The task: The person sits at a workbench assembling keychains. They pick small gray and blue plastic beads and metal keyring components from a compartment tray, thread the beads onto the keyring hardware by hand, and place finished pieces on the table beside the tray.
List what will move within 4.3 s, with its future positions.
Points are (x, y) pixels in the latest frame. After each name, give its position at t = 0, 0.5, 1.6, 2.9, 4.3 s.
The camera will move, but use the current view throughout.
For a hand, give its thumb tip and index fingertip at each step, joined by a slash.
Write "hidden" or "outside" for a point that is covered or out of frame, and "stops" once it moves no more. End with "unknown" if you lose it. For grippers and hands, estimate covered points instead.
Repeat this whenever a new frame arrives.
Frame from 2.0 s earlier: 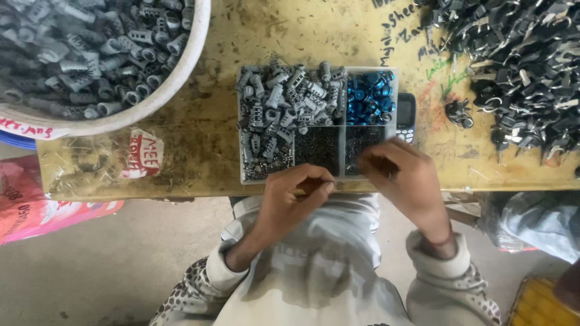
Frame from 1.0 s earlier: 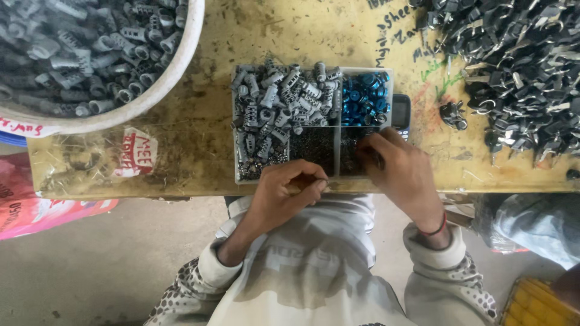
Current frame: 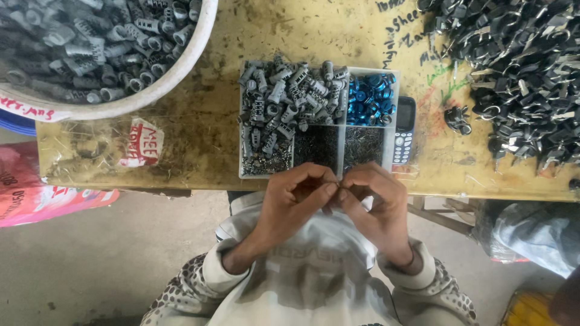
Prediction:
gray slotted cylinder: hidden hidden (336, 189) (325, 185) hidden
left hand: (329, 188)/(333, 180) (326, 191)/(332, 184) (319, 199)/(317, 198) (323, 198)/(324, 188) (324, 199)/(335, 168)
right hand: (344, 194)/(346, 186) (346, 193)/(351, 184) (329, 192)/(329, 176) (357, 150)/(354, 137) (344, 196)/(346, 176)

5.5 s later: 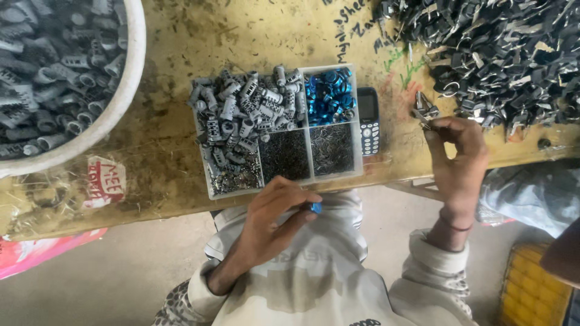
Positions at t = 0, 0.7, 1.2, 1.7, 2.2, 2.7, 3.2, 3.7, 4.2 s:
gray slotted cylinder: (307, 206) (334, 215) (356, 184) (379, 151) (405, 116) stops
blue metal cap: (315, 207) (344, 217) (322, 193) (359, 160) (402, 123) stops
black-headed keys on ring: (426, 116) (399, 169) (351, 195) (330, 206) (362, 174) (395, 140) stops
left hand: (312, 214)/(316, 197) (338, 223)/(347, 208) (312, 203)/(317, 184) (319, 219)/(318, 187) (246, 180)/(247, 172) (253, 179)/(248, 172) (251, 181)/(249, 172) (287, 167)/(287, 157) (290, 169)/(289, 159)
right hand: (429, 134)/(438, 123) (424, 175)/(418, 168) (359, 193)/(349, 173) (350, 215)/(331, 179) (352, 150)/(349, 140) (293, 169)/(291, 157) (296, 163)/(294, 155) (309, 161)/(306, 160) (304, 163)/(298, 166)

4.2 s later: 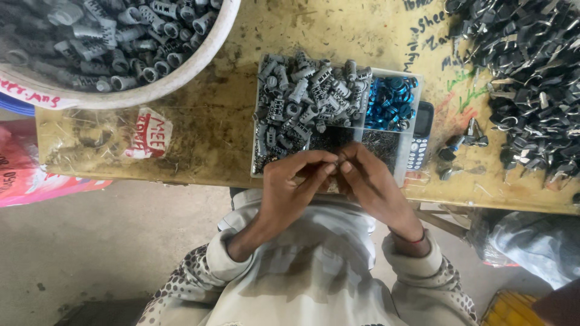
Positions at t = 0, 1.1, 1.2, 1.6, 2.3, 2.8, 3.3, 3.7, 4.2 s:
left hand: (331, 167)/(332, 157) (327, 167)/(334, 158) (328, 168)/(335, 157) (327, 169)/(331, 154) (323, 178)/(324, 174) (331, 187)/(333, 180) (333, 194)/(338, 187) (328, 201)/(333, 196) (316, 217)/(318, 214)
right hand: (345, 164)/(337, 165) (338, 173)/(335, 167) (340, 174)/(336, 169) (344, 173)/(346, 163) (380, 168)/(385, 155) (384, 167)/(383, 165) (347, 199)/(350, 190) (334, 205)/(337, 195) (308, 154)/(317, 135)

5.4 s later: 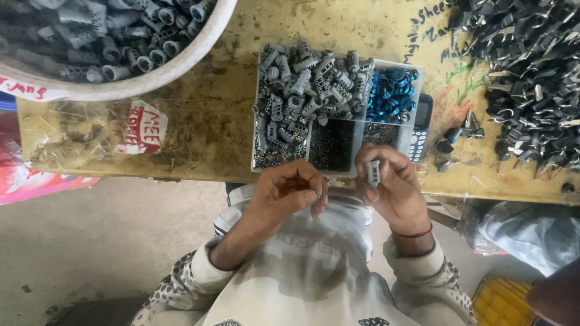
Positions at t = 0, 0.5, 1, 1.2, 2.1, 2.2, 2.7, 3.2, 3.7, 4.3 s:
gray slotted cylinder: (373, 173) (367, 176) (347, 196) (341, 193) (329, 184) (330, 185) (328, 191) (326, 189) (322, 183) (338, 176)
left hand: (314, 195)/(319, 192) (315, 195)/(319, 191) (330, 202)/(331, 198) (330, 202)/(325, 199) (318, 188)/(319, 176) (319, 189)/(319, 177) (320, 197)/(321, 184) (317, 197)/(317, 182) (312, 189)/(311, 177) (330, 181)/(335, 170)
right hand: (389, 164)/(368, 159) (381, 169)/(369, 163) (340, 200)/(344, 183) (342, 197)/(342, 180) (336, 206)/(337, 171) (337, 205)/(342, 178) (335, 213)/(334, 209) (336, 207)/(334, 187) (363, 246)/(354, 250) outside

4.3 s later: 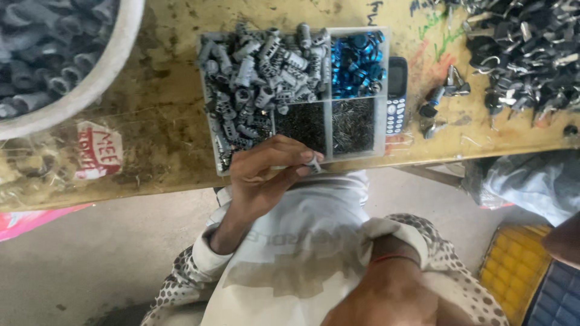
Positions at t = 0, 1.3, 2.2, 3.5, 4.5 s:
gray slotted cylinder: (439, 93) (439, 93) (439, 93) (326, 143) hidden
black-headed keys on ring: (429, 120) (429, 120) (429, 120) (352, 138) hidden
gray slotted cylinder: (313, 163) (325, 156) hidden hidden hidden
blue metal cap: hidden (340, 156) (330, 190) (319, 168) hidden
left hand: (307, 169)/(307, 157) (320, 176)/(322, 166) (328, 196)/(333, 176) (323, 177)/(322, 156) (252, 155)/(257, 147)
right hand: outside (349, 167)/(340, 143) (339, 191)/(332, 164) (327, 195)/(348, 160) (317, 145)/(312, 127)

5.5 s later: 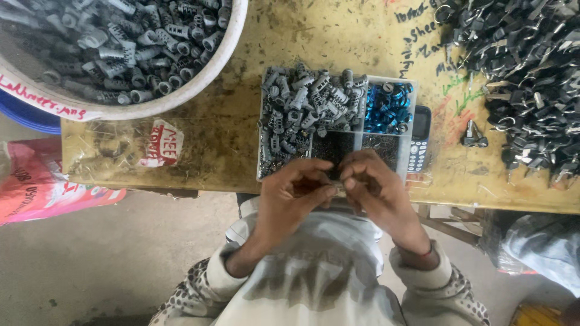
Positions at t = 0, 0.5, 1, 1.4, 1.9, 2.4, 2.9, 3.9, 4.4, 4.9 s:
left hand: (328, 188)/(329, 178) (332, 191)/(337, 180) (332, 197)/(335, 186) (331, 196)/(334, 188) (333, 196)/(335, 188) (334, 194)/(337, 187) (342, 197)/(345, 191) (336, 197)/(337, 190) (334, 245)/(336, 240) (322, 210)/(326, 206)
right hand: (350, 183)/(348, 179) (348, 189)/(340, 189) (347, 193)/(360, 177) (389, 173)/(387, 159) (400, 167)/(398, 155) (391, 173)/(384, 160) (394, 194)/(391, 178) (347, 199)/(344, 192) (296, 173)/(300, 158) (338, 202)/(339, 165)

